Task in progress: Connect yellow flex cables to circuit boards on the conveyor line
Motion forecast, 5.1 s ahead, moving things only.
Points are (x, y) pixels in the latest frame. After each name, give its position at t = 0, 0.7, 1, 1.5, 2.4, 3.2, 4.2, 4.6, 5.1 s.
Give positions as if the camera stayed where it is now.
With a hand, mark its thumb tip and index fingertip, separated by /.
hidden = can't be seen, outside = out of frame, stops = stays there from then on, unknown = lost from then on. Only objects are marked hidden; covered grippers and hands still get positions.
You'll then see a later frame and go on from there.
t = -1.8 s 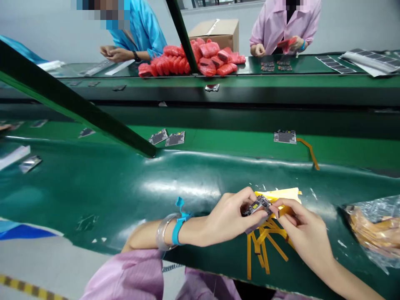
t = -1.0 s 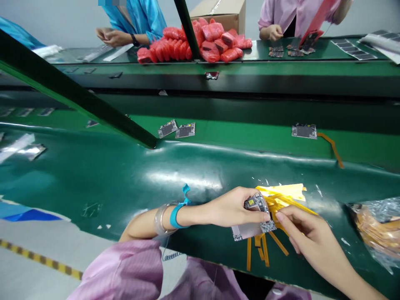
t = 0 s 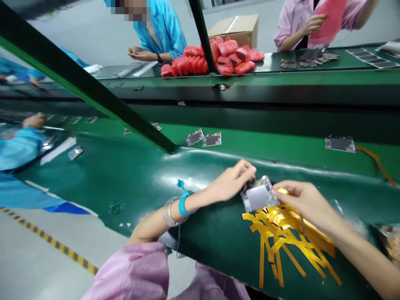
small grey circuit board: (260, 195) (373, 160) stops
small grey circuit board: (212, 139) (225, 133) (251, 155) (274, 217) (273, 228) (270, 227) (276, 194) (289, 129) (294, 142)
small grey circuit board: (195, 137) (195, 137) (195, 137) (195, 137) (195, 137) (195, 137) (195, 137) (255, 136) (276, 206)
yellow flex cable: (288, 194) outside stops
yellow flex cable: hidden hidden (272, 211) (298, 218) (299, 236) (295, 235) (303, 199) (309, 182) (318, 158)
left hand: (252, 168)/(250, 172) (227, 139)/(224, 132) (253, 161)/(244, 154) (283, 223)/(265, 209) (294, 232)/(287, 224) (288, 232)/(282, 226) (276, 169)/(274, 169) (254, 145)/(252, 140) (278, 208)/(270, 204)
right hand: (273, 191)/(269, 191) (274, 210)/(271, 212) (273, 207)/(272, 209) (290, 213)/(292, 210) (298, 232)/(306, 255) (293, 235)/(298, 253) (290, 200)/(286, 195) (303, 132)/(301, 135) (283, 195)/(285, 198)

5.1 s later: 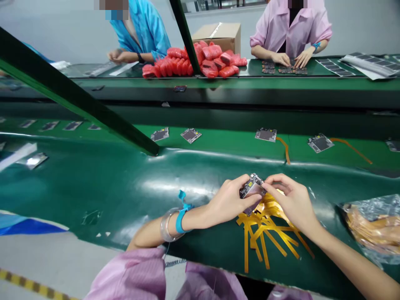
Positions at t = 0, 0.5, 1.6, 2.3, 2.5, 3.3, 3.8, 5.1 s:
small grey circuit board: (252, 190) (239, 171) (243, 203) (243, 202) (240, 201) (265, 135) stops
small grey circuit board: (191, 135) (191, 135) (191, 135) (191, 135) (191, 135) (232, 139) (254, 186) (242, 187)
yellow flex cable: hidden (249, 209) (267, 211) (264, 210) (261, 205) (340, 152) stops
left hand: (259, 197)/(253, 195) (248, 160)/(239, 167) (264, 216)/(247, 211) (262, 214)/(242, 210) (262, 202)/(240, 204) (226, 146)/(233, 135) (258, 195)/(245, 186) (254, 195)/(249, 186)
right hand: (264, 185)/(265, 188) (251, 211)/(249, 212) (268, 210)/(272, 218) (262, 214)/(265, 220) (263, 209)/(258, 206) (274, 149)/(274, 147) (269, 183)/(270, 184) (282, 193)/(280, 194)

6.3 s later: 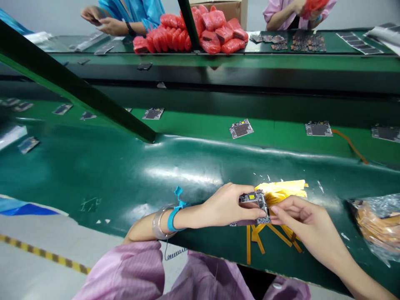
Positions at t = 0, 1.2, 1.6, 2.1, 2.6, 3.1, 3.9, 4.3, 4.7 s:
small grey circuit board: (253, 208) (258, 208) (258, 213) (257, 210) (223, 146) (253, 119) stops
small grey circuit board: (153, 113) (153, 113) (153, 113) (153, 113) (153, 113) (187, 119) (243, 181) (253, 202) (266, 206)
yellow flex cable: (278, 217) (277, 219) (279, 221) (277, 213) (266, 170) (378, 138) stops
yellow flex cable: hidden hidden hidden hidden hidden hidden (260, 194) (295, 192) (291, 204)
left hand: (267, 215)/(249, 210) (265, 214)/(248, 211) (267, 220)/(253, 212) (264, 213)/(251, 208) (205, 128)/(211, 125) (195, 126)/(193, 113) (252, 181)/(244, 176) (262, 197)/(252, 194) (273, 209)/(262, 206)
right hand: (272, 210)/(274, 216) (270, 214)/(273, 221) (270, 212)/(272, 221) (271, 207)/(267, 214) (246, 146)/(246, 144) (261, 170)/(258, 169) (257, 190)/(258, 194) (291, 189)/(293, 186) (278, 201)/(280, 204)

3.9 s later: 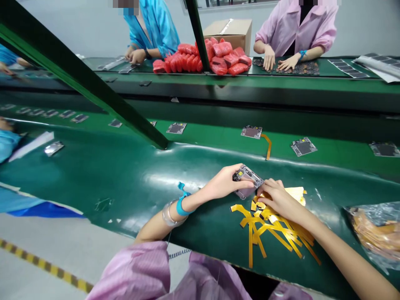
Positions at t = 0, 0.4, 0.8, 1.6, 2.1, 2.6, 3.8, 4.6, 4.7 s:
small grey circuit board: (248, 180) (255, 197) (266, 201) (254, 201) (254, 205) (254, 205) (249, 181) (309, 140) (309, 140)
small grey circuit board: (152, 123) (152, 123) (152, 123) (152, 123) (152, 123) (152, 123) (152, 123) (201, 127) (211, 131)
yellow flex cable: (261, 198) (292, 193) (291, 205) (289, 231) (274, 209) (274, 209) (271, 177) (333, 150) (333, 150)
left hand: (254, 185)/(246, 180) (263, 199)/(254, 197) (273, 209)/(263, 207) (272, 208)/(263, 209) (265, 216)/(258, 215) (264, 217)/(258, 216) (249, 163)/(247, 172) (204, 133)/(201, 129) (216, 138)/(211, 134)
right hand: (259, 195)/(259, 199) (288, 192)/(290, 189) (277, 203)/(279, 206) (284, 206)/(285, 216) (271, 212)/(274, 220) (269, 214)/(274, 222) (263, 186)/(264, 184) (257, 196)/(255, 197) (253, 200)/(254, 202)

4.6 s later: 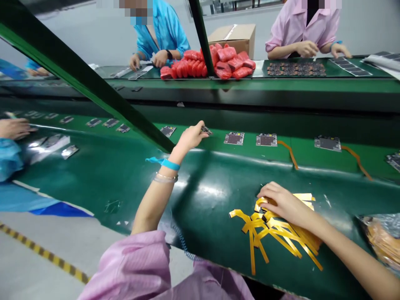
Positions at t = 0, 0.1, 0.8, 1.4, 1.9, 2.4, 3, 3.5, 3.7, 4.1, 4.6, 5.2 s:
small grey circuit board: (206, 131) (216, 135) (261, 208) (256, 203) (253, 212) (253, 213) (231, 163) (242, 136) stops
small grey circuit board: (167, 131) (167, 131) (167, 131) (167, 131) (167, 131) (167, 131) (167, 131) (202, 137) (207, 134) (253, 177) (265, 203) (259, 208)
yellow flex cable: (260, 203) (259, 205) (290, 201) (297, 236) (280, 226) (278, 227) (269, 184) (258, 146) stops
yellow flex cable: hidden hidden hidden hidden hidden hidden hidden hidden hidden (263, 207) (290, 206) (293, 215)
left hand: (209, 137)/(206, 133) (220, 142)/(216, 138) (273, 210)/(263, 203) (274, 202)/(262, 203) (271, 224)/(261, 218) (270, 224)/(258, 219) (217, 151)/(219, 152) (203, 145)/(206, 131) (209, 141)/(208, 133) (257, 180)/(245, 170) (274, 213)/(258, 203) (278, 206)/(268, 210)
right hand: (262, 201)/(260, 203) (259, 205)/(259, 208) (276, 204)/(278, 205) (282, 211)/(282, 210) (273, 219)/(272, 234) (271, 220)/(270, 237) (246, 162)/(247, 163) (268, 157)/(266, 158) (270, 191)/(265, 190) (263, 199)/(262, 207) (280, 206)/(281, 206) (288, 218)/(286, 210)

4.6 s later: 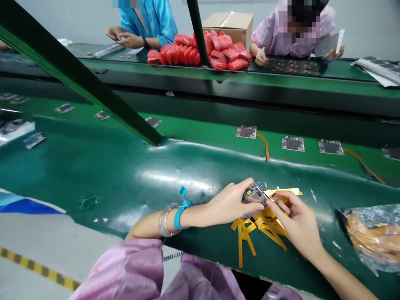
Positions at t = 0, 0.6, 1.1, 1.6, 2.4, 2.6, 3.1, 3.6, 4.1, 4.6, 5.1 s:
small grey circuit board: (255, 198) (250, 206) (246, 216) (247, 217) (246, 217) (246, 217) (245, 218) (245, 217) (244, 223) (243, 221) (244, 192)
yellow flex cable: (279, 201) (282, 210) (272, 226) (272, 225) (270, 227) (270, 226) (272, 226) (269, 226) (267, 231) (267, 230) (264, 190)
left hand: (264, 208)/(249, 198) (268, 201)/(258, 205) (262, 224)/(254, 223) (264, 226)/(256, 226) (260, 224)/(257, 227) (260, 223)/(256, 226) (260, 226)/(257, 228) (260, 223)/(254, 225) (260, 229)/(255, 231) (259, 227)/(250, 227) (247, 170)/(243, 171)
right hand: (269, 201)/(271, 200) (277, 212)/(275, 205) (268, 218)/(272, 239) (267, 220)/(273, 241) (263, 221)/(266, 238) (262, 220)/(265, 236) (262, 222)/(264, 239) (262, 221)/(265, 237) (262, 227)/(266, 244) (260, 225)/(264, 244) (255, 192)/(254, 195)

